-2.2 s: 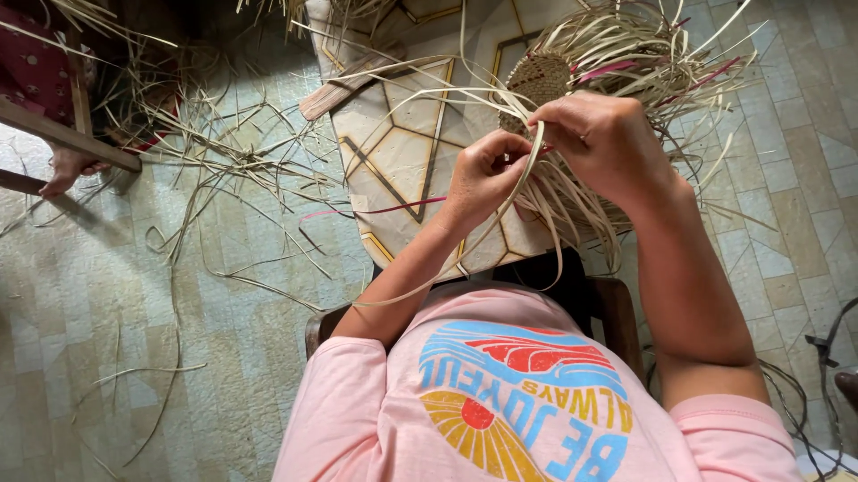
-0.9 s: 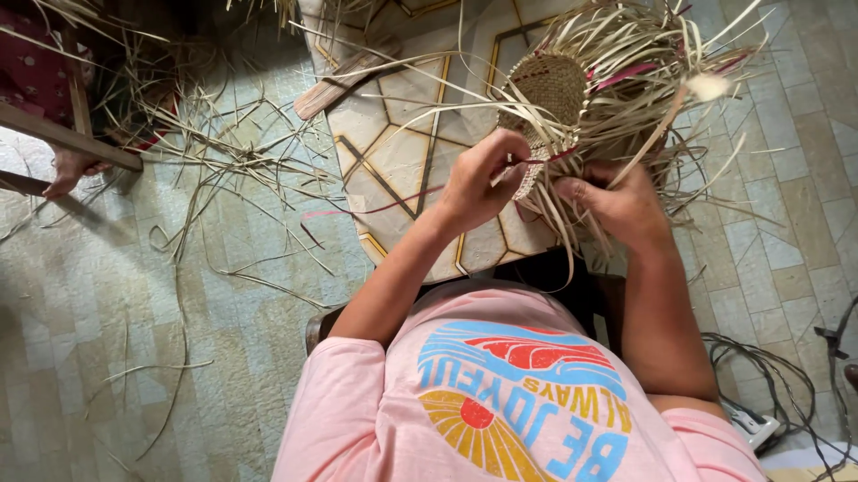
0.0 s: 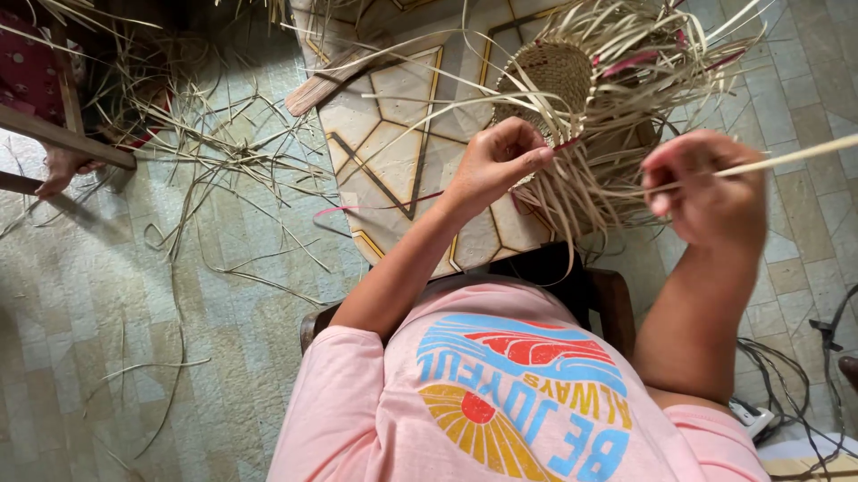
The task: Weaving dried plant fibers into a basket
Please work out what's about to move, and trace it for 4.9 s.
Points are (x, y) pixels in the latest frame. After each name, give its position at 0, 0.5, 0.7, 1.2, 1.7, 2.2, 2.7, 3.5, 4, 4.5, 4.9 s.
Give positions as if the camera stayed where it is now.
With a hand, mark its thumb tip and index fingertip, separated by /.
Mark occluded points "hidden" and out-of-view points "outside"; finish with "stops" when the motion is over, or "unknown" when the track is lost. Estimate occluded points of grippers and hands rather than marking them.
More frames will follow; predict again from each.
partly woven straw basket with loose fibers: (556, 102) (555, 100) (550, 99) (552, 96) (556, 99) (556, 89) (543, 87) (551, 103) (555, 100) stops
left hand: (552, 154)/(536, 158) (539, 158)/(544, 142) (541, 162)/(544, 146) (540, 155)/(540, 141) (551, 166)/(550, 149) (551, 157)/(547, 157) (545, 155)/(541, 157) (545, 146)/(545, 135) (516, 137)/(537, 147) (547, 147)/(545, 141) (544, 155)/(545, 152)
right hand: (675, 146)/(656, 159) (563, 203)/(569, 154) (596, 238)/(572, 162) (556, 179)/(556, 176) (545, 143)/(545, 149) (537, 139)/(539, 140) (527, 130)/(527, 134) (578, 158)/(594, 150) (557, 162)/(571, 178) (562, 168)/(573, 164) (551, 143)/(544, 131)

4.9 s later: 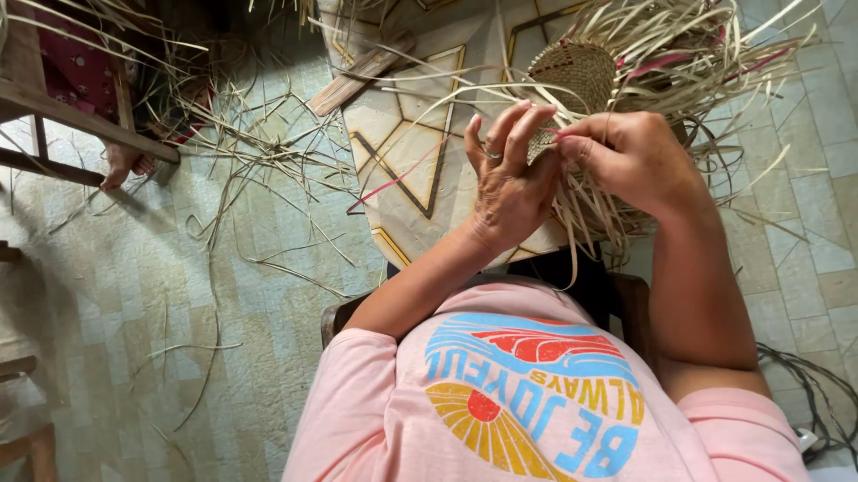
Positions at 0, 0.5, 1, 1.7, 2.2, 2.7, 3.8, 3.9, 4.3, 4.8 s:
partly woven straw basket with loose fibers: (576, 99) (567, 97) (522, 58) (539, 70) (528, 71) (507, 82) (509, 92) stops
left hand: (559, 158)/(561, 154) (557, 154)/(559, 146) (518, 139)/(513, 127) (509, 129)/(512, 123) (510, 134)/(513, 125) (507, 134)/(508, 125) (518, 157)/(519, 150) (520, 158)/(523, 151) (533, 160)/(531, 149) (525, 151)/(526, 139)
right hand: (568, 145)/(562, 133) (559, 175)/(565, 163) (523, 148)/(529, 135) (815, 177)/(849, 169) (541, 137)/(538, 112) (544, 152)/(543, 141) (532, 147)/(530, 133) (522, 141)/(525, 134) (543, 153)/(552, 155) (570, 178)/(585, 171)

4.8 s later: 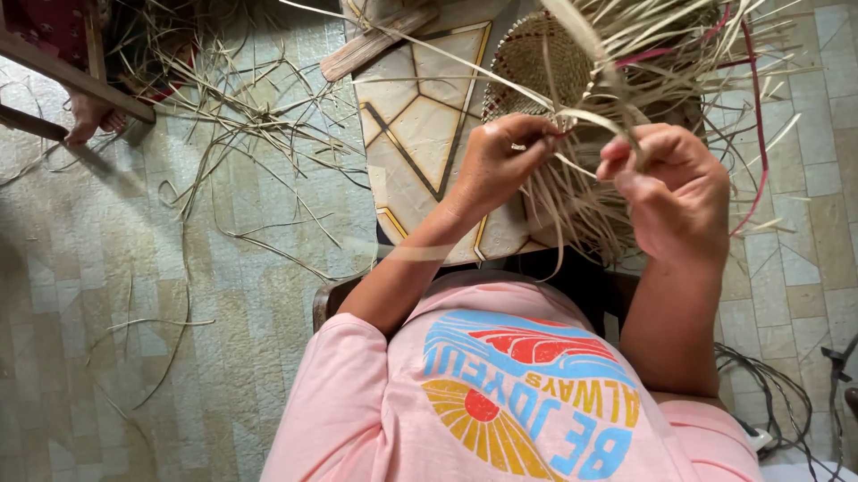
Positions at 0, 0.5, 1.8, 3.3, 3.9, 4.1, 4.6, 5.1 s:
partly woven straw basket with loose fibers: (547, 80) (551, 80) (549, 83) (547, 73) (550, 80) (557, 89) (564, 67) (554, 90)
left hand: (553, 143)/(556, 131) (545, 137)/(540, 134) (556, 139)/(558, 130) (538, 127)/(546, 108) (548, 125)/(551, 119) (555, 144)/(553, 131) (557, 101)/(547, 99) (533, 17)/(532, 21)
right hand: (602, 175)/(619, 169) (556, 152)/(561, 146) (594, 156)/(609, 168) (572, 153)/(576, 154) (553, 152)/(559, 148) (553, 143)/(561, 139) (600, 277)/(598, 253) (554, 180)/(553, 188)

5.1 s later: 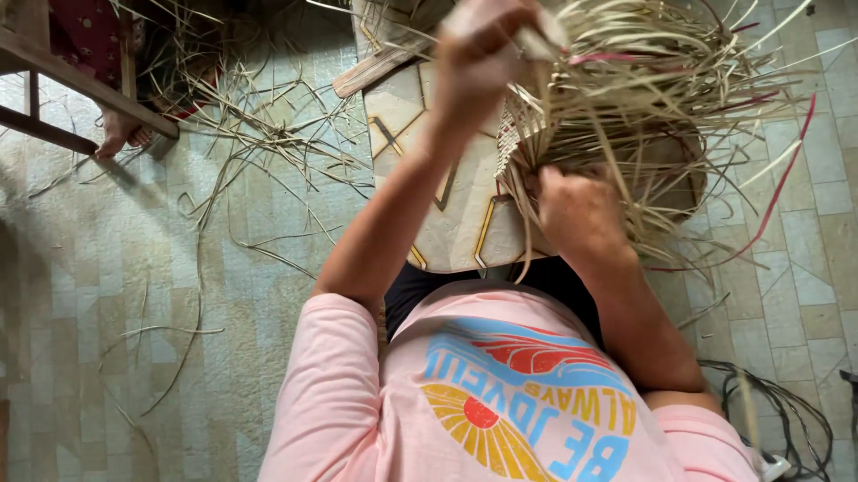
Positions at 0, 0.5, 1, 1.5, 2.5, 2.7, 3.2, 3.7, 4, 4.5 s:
partly woven straw basket with loose fibers: (550, 100) (553, 92) (542, 87) (539, 80) (545, 79) (541, 85) (543, 86) (543, 93) (543, 93) (552, 84)
left hand: (526, 32)/(526, 36) (549, 133)/(543, 121) (552, 130)/(549, 120) (548, 120)/(548, 114) (559, 105)/(542, 120) (508, 91)/(516, 127) (531, 125)/(525, 124) (417, 94)/(414, 111) (334, 95)/(352, 62) (539, 131)/(521, 124)
right hand: (553, 188)/(552, 196) (545, 188)/(547, 175) (563, 72)/(553, 64) (536, 103)/(540, 101) (388, 244)/(389, 242) (528, 147)/(518, 141) (544, 125)/(544, 122) (566, 125)/(557, 120) (569, 125)/(563, 123) (554, 125)/(552, 114)

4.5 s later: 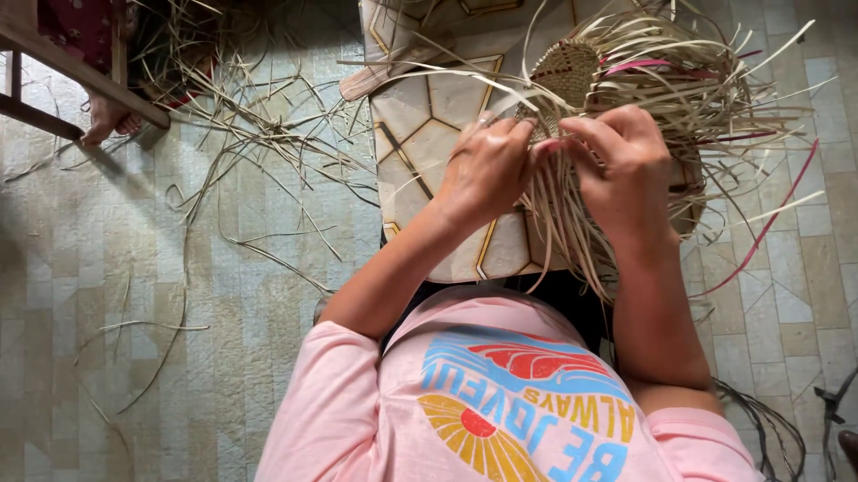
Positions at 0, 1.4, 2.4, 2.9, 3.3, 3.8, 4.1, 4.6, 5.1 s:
partly woven straw basket with loose fibers: (568, 99) (575, 108) (596, 91) (613, 79) (595, 83) (580, 96) (581, 104) (586, 117) (588, 130)
left hand: (553, 145)/(534, 136) (583, 160)/(580, 147) (614, 127)/(613, 120) (608, 112)/(610, 114) (591, 105)/(587, 112) (568, 120)/(569, 117) (573, 134)/(567, 131) (565, 163)/(561, 160) (572, 175)/(568, 181)
right hand: (567, 140)/(568, 129) (578, 139)/(597, 111) (640, 124)/(636, 130) outside outside/(834, 40) (587, 136)/(586, 131) (572, 153)/(579, 156) (589, 175)/(599, 180) (587, 191)/(595, 204)

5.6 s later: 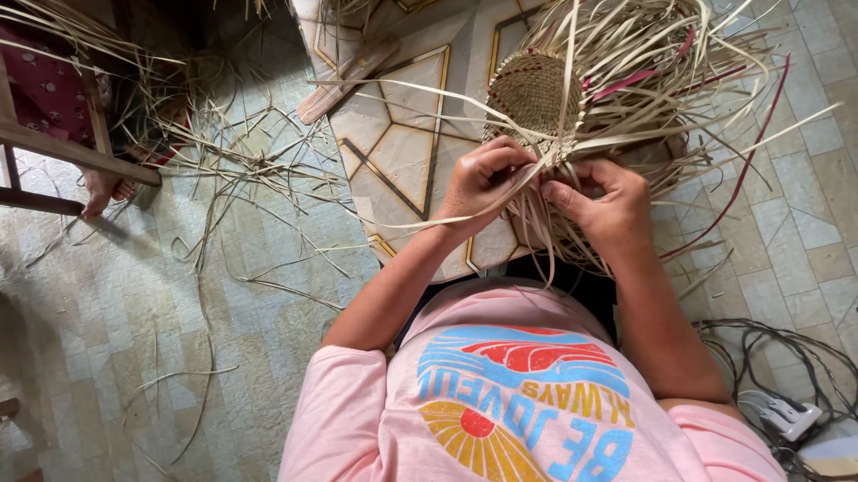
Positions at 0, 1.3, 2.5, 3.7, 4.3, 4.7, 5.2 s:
partly woven straw basket with loose fibers: (540, 114) (542, 124) (549, 106) (540, 97) (529, 89) (531, 90) (536, 98)
left hand: (539, 168)/(538, 170) (549, 188)/(559, 179) (562, 160)/(553, 165) (547, 146)/(550, 140) (499, 133)/(527, 122) (524, 133)/(526, 131) (529, 146)/(528, 151)
right hand: (544, 184)/(559, 178) (552, 173)/(562, 165) (585, 162)/(590, 170) (550, 131)/(553, 116) (553, 149)/(552, 146) (555, 146)/(554, 136) (551, 131)/(563, 124)

